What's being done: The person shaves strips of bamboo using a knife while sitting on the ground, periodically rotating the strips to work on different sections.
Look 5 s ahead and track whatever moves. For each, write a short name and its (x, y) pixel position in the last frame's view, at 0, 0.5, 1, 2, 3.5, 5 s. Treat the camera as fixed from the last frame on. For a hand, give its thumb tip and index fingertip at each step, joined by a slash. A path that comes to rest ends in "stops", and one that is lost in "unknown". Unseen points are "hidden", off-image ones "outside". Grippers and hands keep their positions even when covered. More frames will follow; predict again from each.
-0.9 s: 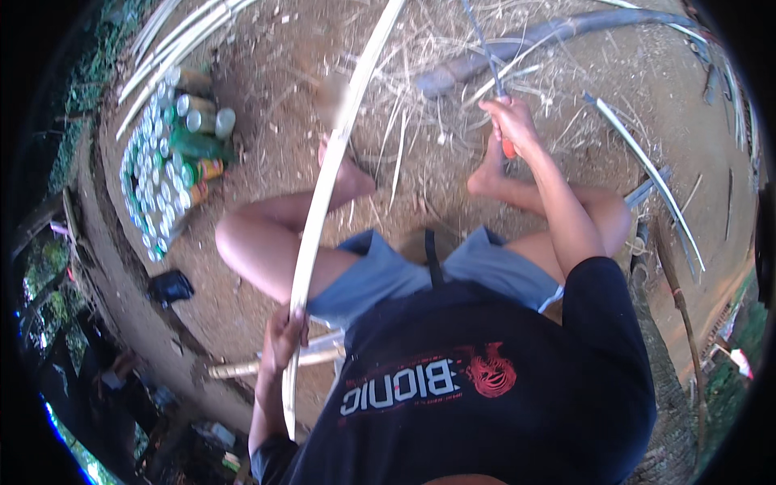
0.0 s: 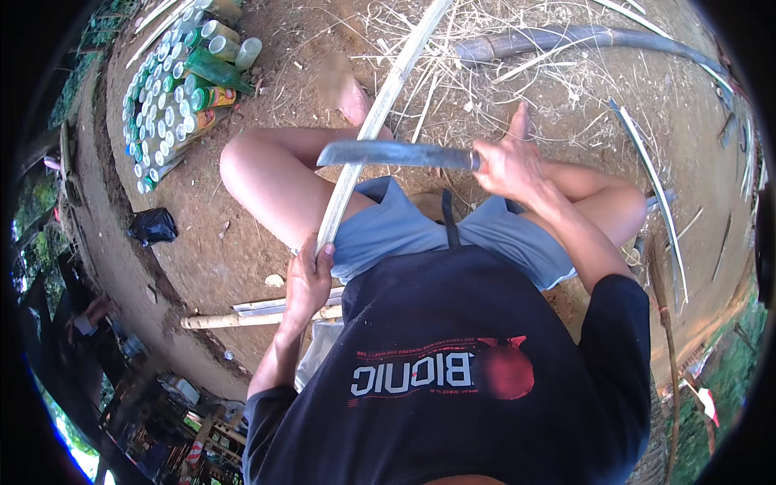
long pale bamboo strip: (363, 143) (362, 130) (366, 130) (359, 131) (367, 116) (375, 151)
long machete knife with orange handle: (415, 155) (442, 81) (436, 74) (457, 74) (483, 19) (429, 123)
left hand: (328, 243)/(327, 243) (323, 246)/(320, 245) (311, 265)/(309, 267) (306, 258)/(304, 245) (304, 265)/(301, 249) (320, 273)/(323, 293)
right hand: (489, 145)/(492, 141) (491, 125)/(491, 124) (493, 89)/(495, 89) (501, 131)/(502, 128) (509, 68)/(507, 73) (483, 165)/(488, 162)

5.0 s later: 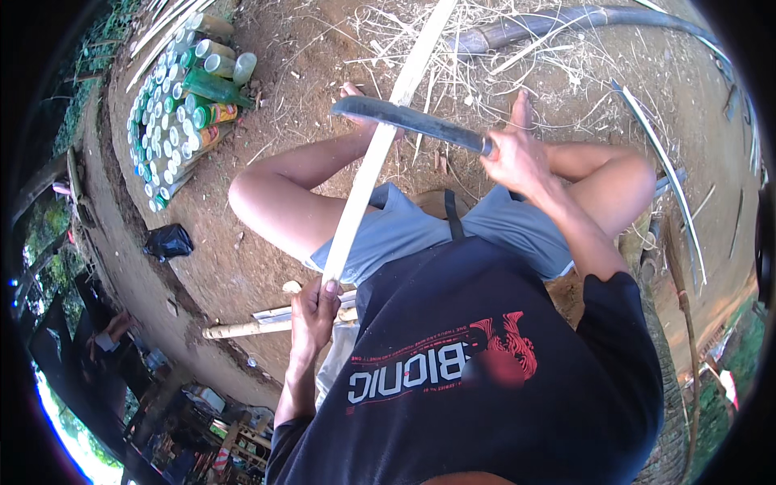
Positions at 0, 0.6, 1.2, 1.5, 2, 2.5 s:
long pale bamboo strip: (375, 158) (371, 162) (372, 160) (379, 132) (378, 132) (338, 131)
long machete knife with orange handle: (427, 125) (446, 107) (453, 75) (452, 64) (462, 36) (375, 57)
left hand: (329, 282)/(335, 300) (329, 287)/(334, 305) (328, 292)/(330, 310) (324, 295)/(326, 310) (321, 315)/(323, 332) (326, 325)/(331, 334)
right hand: (485, 162)/(490, 158) (506, 151)/(509, 151) (506, 118)/(513, 119) (504, 100)/(505, 104) (502, 84)/(502, 86) (443, 56)/(445, 47)

